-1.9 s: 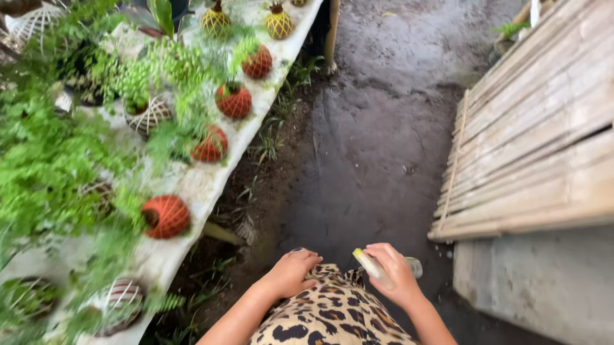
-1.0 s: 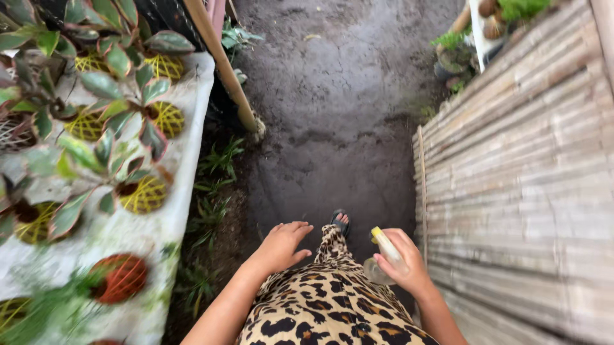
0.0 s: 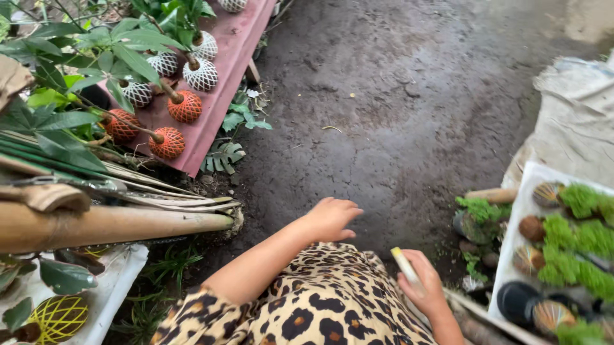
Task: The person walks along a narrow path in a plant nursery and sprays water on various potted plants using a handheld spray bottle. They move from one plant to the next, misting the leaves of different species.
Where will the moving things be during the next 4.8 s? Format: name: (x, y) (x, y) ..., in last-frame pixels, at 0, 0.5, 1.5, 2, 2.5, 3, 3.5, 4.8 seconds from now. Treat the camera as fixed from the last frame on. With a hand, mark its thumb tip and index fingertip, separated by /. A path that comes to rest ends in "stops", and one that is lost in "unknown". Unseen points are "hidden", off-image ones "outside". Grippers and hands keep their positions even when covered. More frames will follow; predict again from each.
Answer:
clear spray bottle with yellow nozzle: (410, 276) (438, 147) (221, 55) (214, 37) (184, 54) (161, 72) (165, 44) (228, 40)
left hand: (351, 236)/(360, 211) (359, 175)/(355, 153) (162, 135)/(160, 146) (182, 134)/(182, 139) (187, 141)/(186, 143) (196, 147)/(193, 148) (190, 146)/(188, 145) (206, 146)/(204, 145)
right hand: (400, 275)/(400, 255) (431, 150)/(425, 134) (213, 62)/(205, 59) (207, 47)/(197, 45) (181, 65)/(161, 61) (156, 83)/(142, 81) (147, 48)/(135, 40) (227, 48)/(217, 45)

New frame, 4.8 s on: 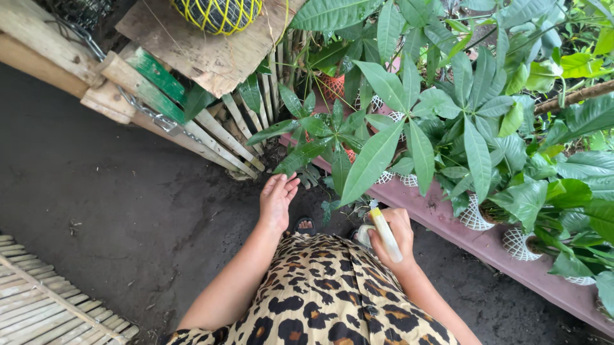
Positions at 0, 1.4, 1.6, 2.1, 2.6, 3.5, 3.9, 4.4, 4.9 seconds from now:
clear spray bottle with yellow nozzle: (380, 235) (448, 232) (460, 216) (472, 182) (459, 153) (463, 185) (459, 219) (476, 238) (518, 232)
left hand: (283, 177)/(286, 174) (330, 206)/(327, 198) (333, 206)/(331, 199) (320, 211)/(318, 205) (318, 212)/(316, 207) (324, 211)/(323, 205) (317, 209)/(316, 207) (314, 209)/(311, 206) (408, 204)/(405, 195)
right hand: (373, 230)/(375, 220) (434, 231)/(432, 218) (448, 208)/(450, 197) (462, 168)/(468, 145) (454, 135)/(463, 113) (456, 171)/(458, 157) (447, 209)/(450, 200) (462, 230)/(467, 222) (506, 221)/(513, 210)

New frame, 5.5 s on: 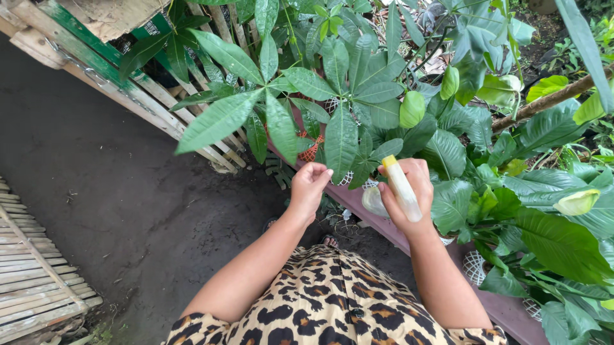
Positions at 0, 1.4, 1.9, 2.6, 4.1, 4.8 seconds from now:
clear spray bottle with yellow nozzle: (393, 194) (401, 228) (403, 183) (408, 137) (560, 181) (586, 213)
left hand: (332, 170)/(328, 169) (311, 176)/(310, 175) (304, 179)/(303, 179) (295, 184)/(294, 184) (325, 190)/(328, 189) (591, 64)/(564, 57)
right hand: (384, 184)/(389, 171) (394, 216)/(398, 209) (396, 171)/(404, 159) (399, 116)/(404, 102) (562, 162)/(594, 146) (589, 190)/outside

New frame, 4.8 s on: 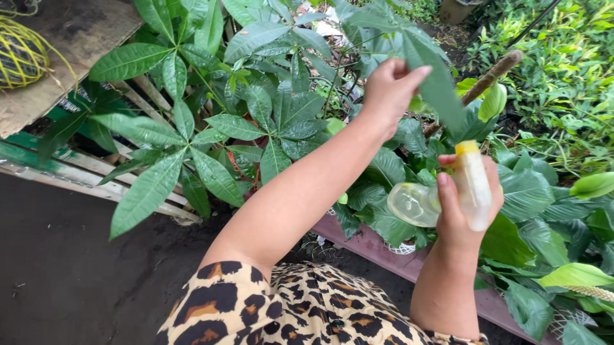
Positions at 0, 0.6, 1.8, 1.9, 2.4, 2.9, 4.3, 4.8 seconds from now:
clear spray bottle with yellow nozzle: (445, 196) (382, 197) (381, 204) (382, 209) (388, 211) (365, 196) (400, 38) (361, 37)
left hand: (430, 70)/(415, 66) (315, 160)/(314, 157) (281, 215)/(282, 210) (279, 214)/(279, 210) (273, 212)/(274, 208) (280, 215)/(281, 207) (285, 224)/(282, 221) (283, 223)/(281, 219)
right hand: (441, 176)/(459, 155) (372, 185)/(376, 171) (375, 190)/(379, 178) (377, 194)/(384, 185) (387, 197)/(397, 186) (358, 188)/(362, 172) (384, 5)/outside (340, 27)/(332, 12)

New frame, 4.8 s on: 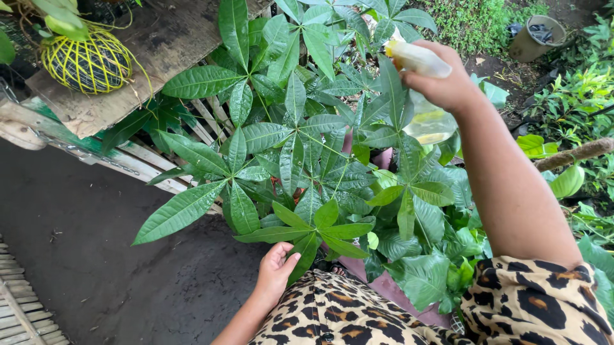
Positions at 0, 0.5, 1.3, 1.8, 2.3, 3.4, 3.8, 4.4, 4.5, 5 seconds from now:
clear spray bottle with yellow nozzle: (425, 94) (428, 93) (478, 185) (468, 229) (483, 250) (463, 341) (413, 339) (417, 344) (422, 344) (447, 330)
left hand: (300, 255)/(298, 250) (303, 252)/(301, 248) (297, 247)/(296, 243) (296, 236)/(296, 230) (346, 229)/(346, 223) (456, 206)/(460, 184) (408, 267)/(413, 245) (414, 212)/(413, 201) (421, 212)/(422, 204) (437, 227)/(435, 197)
right hand: (405, 79)/(400, 62) (415, 69)/(417, 56) (489, 157)/(498, 145) (477, 209)/(488, 194) (498, 227)/(507, 218) (452, 333)/(453, 320) (404, 329)/(409, 316) (411, 327)/(416, 322) (415, 326)/(421, 323) (438, 318)/(447, 307)

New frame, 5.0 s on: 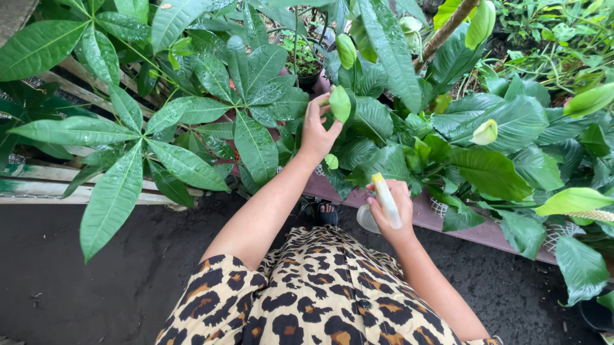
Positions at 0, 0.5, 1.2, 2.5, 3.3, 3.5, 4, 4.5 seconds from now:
clear spray bottle with yellow nozzle: (380, 206) (378, 187) (371, 202) (324, 241) (357, 263) (376, 256) (368, 254) (352, 240)
left hand: (345, 118)/(331, 89) (359, 115)/(330, 66) (340, 118)/(314, 83) (300, 253)/(304, 235) (317, 269)/(320, 252) (325, 270)/(328, 252) (349, 267)/(347, 247) (367, 248)/(345, 211)
right hand: (370, 200)/(374, 186) (367, 177)/(369, 166) (361, 199)/(363, 187) (315, 232)/(317, 222) (350, 250)/(355, 241) (371, 237)/(376, 233) (356, 244)/(359, 238) (333, 243)/(344, 208)

